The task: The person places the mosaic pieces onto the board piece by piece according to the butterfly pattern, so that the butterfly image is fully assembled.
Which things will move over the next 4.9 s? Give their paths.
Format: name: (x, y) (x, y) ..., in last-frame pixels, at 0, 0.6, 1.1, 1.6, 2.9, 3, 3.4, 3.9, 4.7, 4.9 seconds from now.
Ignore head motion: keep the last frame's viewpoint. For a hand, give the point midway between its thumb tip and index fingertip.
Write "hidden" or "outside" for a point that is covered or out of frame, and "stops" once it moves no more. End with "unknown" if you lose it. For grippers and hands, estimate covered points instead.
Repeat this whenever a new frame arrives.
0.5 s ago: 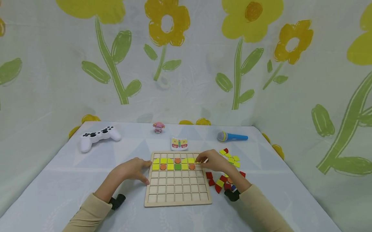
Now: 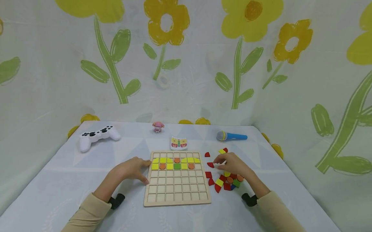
yellow square mosaic piece: (236, 163) (236, 163) (235, 162) (224, 162) (198, 166) stops
right hand: (215, 167) (236, 164) (234, 164) (224, 162) (198, 165) (198, 164) (198, 164) (211, 170) (225, 174) (225, 174)

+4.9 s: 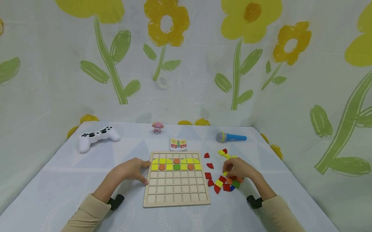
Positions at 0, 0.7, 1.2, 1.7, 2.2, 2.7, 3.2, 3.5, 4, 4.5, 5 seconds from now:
yellow quarter-circle mosaic piece: (225, 173) (225, 173) (225, 172) (215, 168) (185, 167) (161, 174) (155, 173) stops
right hand: (224, 175) (224, 174) (224, 174) (213, 169) (184, 168) (159, 173) (152, 172) (153, 174) (155, 176) (175, 176) (200, 181)

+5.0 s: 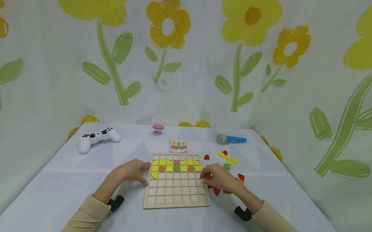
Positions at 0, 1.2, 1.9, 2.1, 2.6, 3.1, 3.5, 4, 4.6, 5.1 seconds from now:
yellow square mosaic piece: hidden (219, 185) (201, 175) (192, 173) (171, 169) (163, 174) stops
right hand: (200, 183) (217, 187) (201, 174) (191, 172) (171, 169) (162, 172) (162, 173) (161, 174) (166, 170) (204, 146)

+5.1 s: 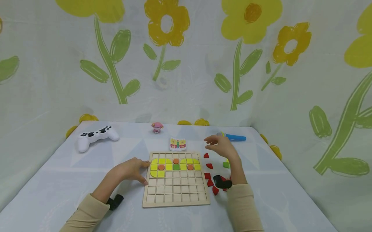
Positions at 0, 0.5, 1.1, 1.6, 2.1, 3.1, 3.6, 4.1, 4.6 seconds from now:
yellow square mosaic piece: (221, 152) (221, 152) (219, 156) (218, 158) (216, 157) (175, 163) (170, 172) stops
right hand: (204, 145) (220, 152) (219, 156) (217, 159) (214, 157) (175, 162) (169, 171) (168, 173) (173, 169)

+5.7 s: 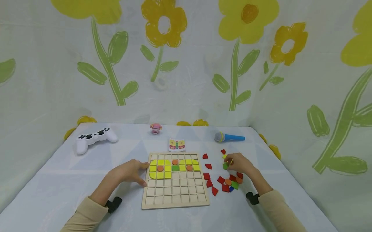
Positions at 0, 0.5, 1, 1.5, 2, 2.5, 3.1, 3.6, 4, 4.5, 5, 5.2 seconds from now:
green square mosaic piece: (226, 166) (224, 167) (214, 165) (194, 171) (179, 174) (175, 174) stops
right hand: (225, 167) (224, 167) (213, 165) (192, 169) (177, 173) (175, 174) (181, 169) (207, 158) (223, 159) (228, 162) stops

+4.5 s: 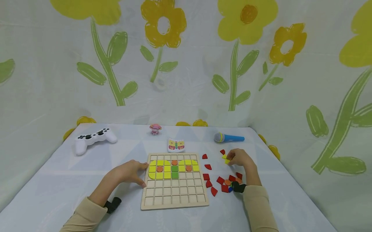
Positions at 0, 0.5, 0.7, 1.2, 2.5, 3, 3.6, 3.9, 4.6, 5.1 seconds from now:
yellow square mosaic piece: (227, 161) (227, 162) (226, 161) (215, 157) (182, 174) stops
right hand: (227, 162) (227, 163) (226, 162) (214, 156) (181, 173) (181, 174) (195, 161) (212, 153) (231, 159) (231, 162)

